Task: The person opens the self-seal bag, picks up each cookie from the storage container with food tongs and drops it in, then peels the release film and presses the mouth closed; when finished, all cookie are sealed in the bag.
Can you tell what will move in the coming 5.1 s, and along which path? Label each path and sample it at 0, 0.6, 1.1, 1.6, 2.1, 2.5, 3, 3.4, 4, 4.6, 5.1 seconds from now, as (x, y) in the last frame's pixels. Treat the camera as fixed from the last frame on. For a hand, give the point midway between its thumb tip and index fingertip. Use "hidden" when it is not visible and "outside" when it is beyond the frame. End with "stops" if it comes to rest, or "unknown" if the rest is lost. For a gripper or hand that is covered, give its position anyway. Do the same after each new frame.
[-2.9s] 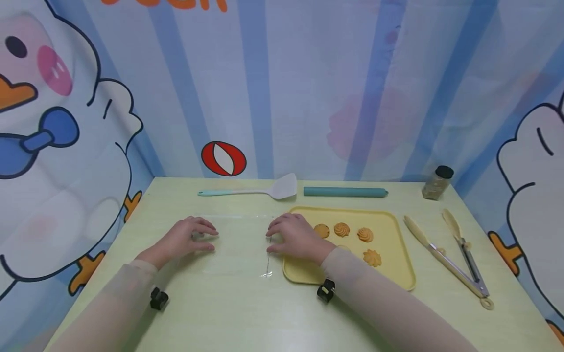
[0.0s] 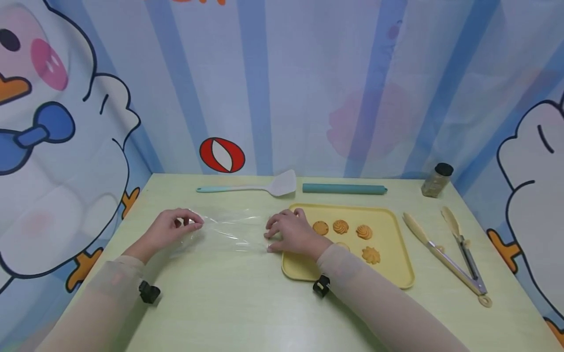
metal food tongs with yellow tips: (453, 255) (453, 255) (453, 255) (453, 255) (453, 255) (453, 255) (453, 255) (467, 251) (467, 250) (464, 241) (467, 243)
left hand: (209, 219) (213, 221) (214, 223) (213, 225) (212, 226) stops
right hand: (267, 237) (267, 237) (268, 236) (295, 228) (350, 231) (397, 232) (435, 239) (444, 240) (443, 246) (449, 242) (448, 241)

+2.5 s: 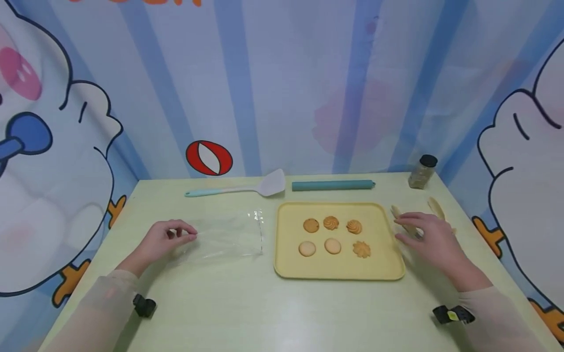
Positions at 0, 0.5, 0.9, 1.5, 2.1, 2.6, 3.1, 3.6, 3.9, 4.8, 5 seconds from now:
metal food tongs with yellow tips: (429, 222) (429, 222) (442, 241) (443, 240) (441, 232) (443, 234) (428, 226) (384, 234) (360, 242) (339, 246) (339, 247)
right hand: (386, 225) (423, 231) (432, 231) (430, 237) (436, 233) (436, 231) (421, 227) (385, 231) (366, 236) (346, 242) (345, 242)

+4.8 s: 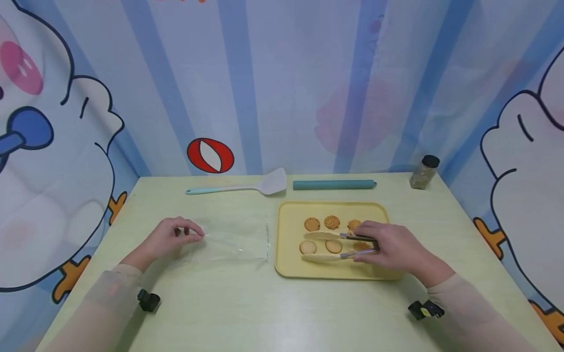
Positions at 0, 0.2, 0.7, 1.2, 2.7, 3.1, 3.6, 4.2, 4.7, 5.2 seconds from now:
metal food tongs with yellow tips: (344, 246) (344, 247) (341, 245) (323, 235) (254, 235) (250, 236) (264, 234) (311, 235) (354, 240) (368, 248)
pale round cookie: (308, 247) (307, 249) (305, 246) (287, 237) (223, 239) stops
right hand: (347, 241) (346, 241) (344, 240) (327, 232) (261, 231) (258, 232) (272, 231) (316, 234) (358, 239) (371, 245)

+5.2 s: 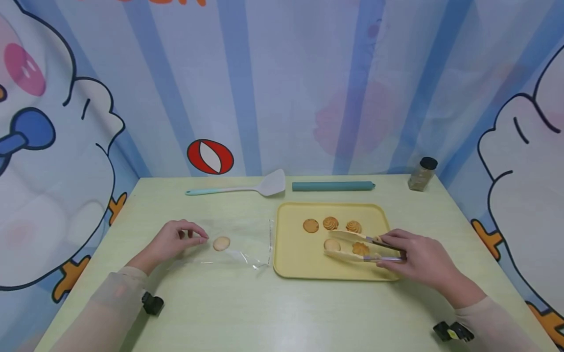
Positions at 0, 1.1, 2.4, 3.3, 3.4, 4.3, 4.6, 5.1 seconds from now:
metal food tongs with yellow tips: (367, 248) (362, 246) (285, 236) (254, 238) (252, 238) (262, 238) (280, 237) (316, 235)
pale round cookie: (332, 245) (326, 241) (252, 241) (224, 243) stops
right hand: (370, 246) (363, 244) (292, 234) (263, 234) (261, 234) (269, 234) (286, 234) (320, 235)

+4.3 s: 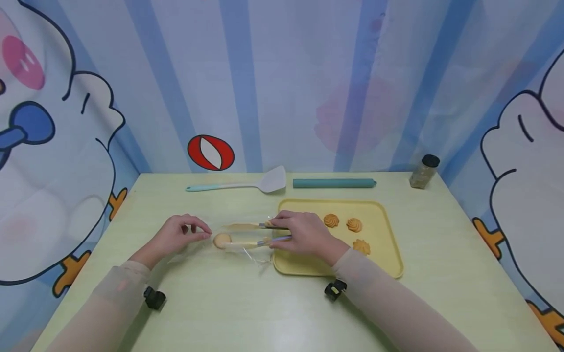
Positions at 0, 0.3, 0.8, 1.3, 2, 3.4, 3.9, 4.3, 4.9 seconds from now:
metal food tongs with yellow tips: (262, 235) (280, 235) (317, 233) (350, 235) (390, 247) (396, 249) (367, 236) (327, 230) (279, 233)
flower-shaped golden cookie: (361, 246) (361, 246) (361, 246) (361, 246) (361, 246) (357, 244) (330, 235) (292, 231) (247, 238)
right hand: (270, 231) (287, 231) (321, 232) (353, 234) (391, 247) (396, 245) (369, 233) (332, 227) (286, 230)

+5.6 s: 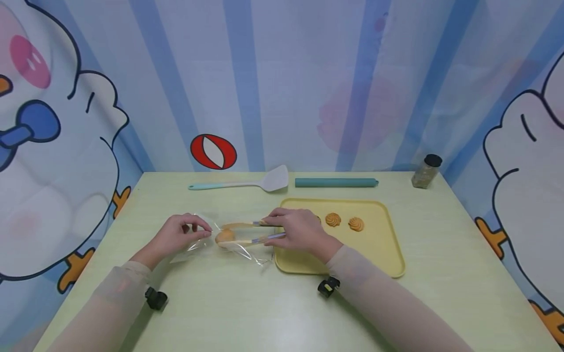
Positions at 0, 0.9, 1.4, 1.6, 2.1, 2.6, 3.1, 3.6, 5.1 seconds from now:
metal food tongs with yellow tips: (256, 232) (265, 234) (292, 233) (307, 227) (329, 218) (339, 219) (343, 221) (338, 222) (318, 233)
round ridged golden cookie: (313, 221) (313, 221) (313, 221) (313, 221) (313, 221) (313, 221) (313, 220) (308, 223) (286, 235)
right hand: (264, 229) (273, 231) (299, 231) (313, 225) (333, 217) (341, 216) (345, 219) (341, 220) (321, 230)

